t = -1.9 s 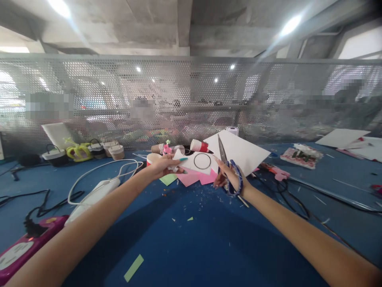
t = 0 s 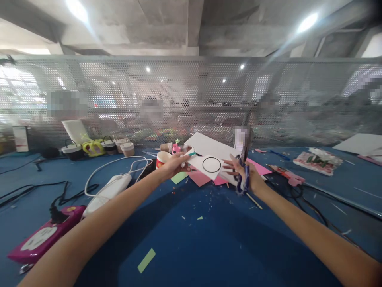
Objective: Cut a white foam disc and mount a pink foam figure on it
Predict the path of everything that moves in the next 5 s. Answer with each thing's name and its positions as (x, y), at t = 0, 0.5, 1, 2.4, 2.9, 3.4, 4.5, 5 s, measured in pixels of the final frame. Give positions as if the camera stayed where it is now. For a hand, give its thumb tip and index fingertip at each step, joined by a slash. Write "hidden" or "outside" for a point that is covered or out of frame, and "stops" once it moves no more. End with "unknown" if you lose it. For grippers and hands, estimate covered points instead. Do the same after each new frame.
blue-handled scissors: (244, 166) (243, 168) (240, 175) (240, 176) hidden hidden (226, 178) (225, 178)
small white foam piece with a drawn circle: (209, 165) (211, 165) (212, 169) (199, 162) (202, 162) (204, 164) stops
left hand: (192, 156)/(189, 158) (191, 162)/(191, 169) (188, 163)/(189, 175) (203, 175)/(195, 163) (205, 175)/(193, 161) (209, 178)/(193, 157) (211, 184)/(194, 163) (211, 184)/(194, 163)
right hand: (230, 162)/(226, 164) (224, 168)/(229, 169) (225, 172)/(221, 175) (228, 169)/(224, 177) unknown

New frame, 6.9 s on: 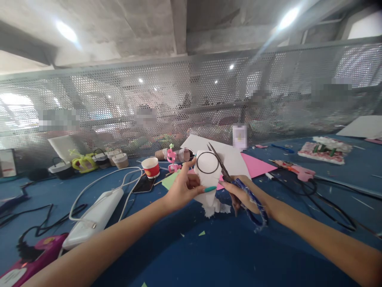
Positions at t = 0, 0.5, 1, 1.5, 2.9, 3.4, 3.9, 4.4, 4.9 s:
small white foam piece with a drawn circle: (207, 168) (206, 165) (199, 157) (204, 160) (207, 164) (207, 166) (204, 166) (206, 168) (206, 170)
left hand: (208, 188)/(198, 161) (203, 185)/(198, 156) (195, 173)/(189, 147) (199, 177)/(196, 150) (202, 179)/(198, 154) (199, 180)/(199, 154) (196, 179)/(197, 154) (196, 182)/(199, 156) (193, 183)/(200, 157)
right hand: (218, 183)/(231, 193) (220, 183)/(230, 191) (220, 177)/(236, 194) (218, 179)/(219, 192) (223, 176)/(233, 188) (223, 177)/(235, 185) (221, 178)/(233, 188) (220, 180)/(231, 188) (220, 183)/(227, 192)

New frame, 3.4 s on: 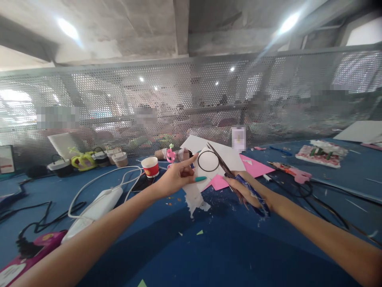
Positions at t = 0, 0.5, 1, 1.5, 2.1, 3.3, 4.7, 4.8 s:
blue-handled scissors: (230, 174) (229, 175) (227, 176) (225, 175) (228, 176) (221, 185) (218, 182) (218, 182)
small white foam piece with a drawn circle: (206, 166) (204, 166) (205, 168) (205, 170) (206, 166) (198, 179) (195, 176) (194, 175)
left hand: (199, 179)/(198, 154) (195, 179)/(197, 155) (195, 181)/(199, 156) (192, 182)/(200, 157) (189, 168)/(190, 149) (199, 185)/(205, 208) (196, 183)/(206, 201) (194, 181)/(205, 199)
right hand: (221, 178)/(233, 186) (220, 178)/(232, 189) (219, 181)/(229, 189) (219, 183)/(225, 192) (220, 180)/(230, 192) (213, 191)/(219, 196) (214, 186)/(215, 199) (212, 188)/(216, 200)

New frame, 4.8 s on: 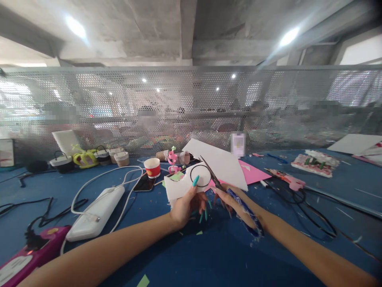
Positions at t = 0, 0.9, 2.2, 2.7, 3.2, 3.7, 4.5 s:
left hand: (197, 183)/(206, 201) (201, 193)/(214, 217) (194, 179)/(206, 199) (197, 184)/(212, 202) (199, 186)/(210, 204) (198, 189)/(210, 205) (194, 179)/(202, 200)
right hand: (214, 190)/(217, 202) (215, 192)/(212, 198) (218, 189)/(226, 207) (217, 193)/(224, 196) (216, 195)/(223, 195) (216, 194)/(224, 199) (226, 185)/(226, 198)

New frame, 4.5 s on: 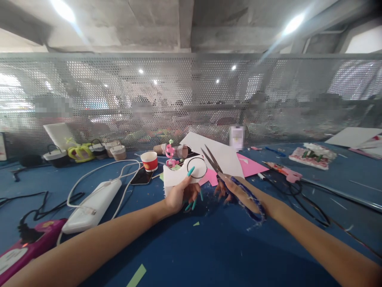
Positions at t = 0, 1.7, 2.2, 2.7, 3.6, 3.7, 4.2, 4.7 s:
blue-handled scissors: (221, 175) (222, 177) (222, 177) (226, 173) (230, 172) (233, 171) (228, 177) (225, 175)
left hand: (191, 172)/(198, 193) (191, 169)/(186, 187) (192, 168)/(188, 187) (197, 173)/(203, 194) (197, 178)/(202, 194) (195, 177)/(201, 192) (195, 177)/(197, 194) (194, 171)/(193, 191)
right hand: (223, 178)/(222, 190) (230, 179)/(227, 202) (224, 180)/(223, 192) (215, 183)/(225, 180) (220, 177)/(230, 179) (221, 175)/(230, 176) (218, 184)/(230, 186) (229, 179)/(231, 191)

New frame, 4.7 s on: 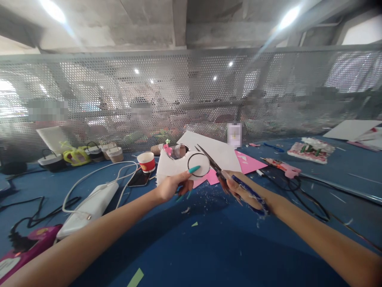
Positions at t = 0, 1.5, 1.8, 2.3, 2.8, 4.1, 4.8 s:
blue-handled scissors: (221, 174) (220, 176) (220, 177) (217, 176) (215, 177) (214, 181) (212, 185)
small white foam piece with a drawn circle: (195, 165) (194, 167) (193, 166) (193, 164) (194, 169) (194, 175) (190, 179)
left hand: (190, 171)/(190, 191) (189, 169)/(181, 187) (187, 167)/(179, 187) (190, 165)/(187, 179) (198, 168)/(199, 186) (196, 177)/(191, 194) (193, 182)/(186, 198)
right hand: (225, 178)/(228, 190) (225, 180)/(228, 195) (225, 182)/(227, 194) (220, 180)/(222, 193) (217, 183)/(220, 197) (209, 192)/(217, 196) (208, 197)/(221, 203)

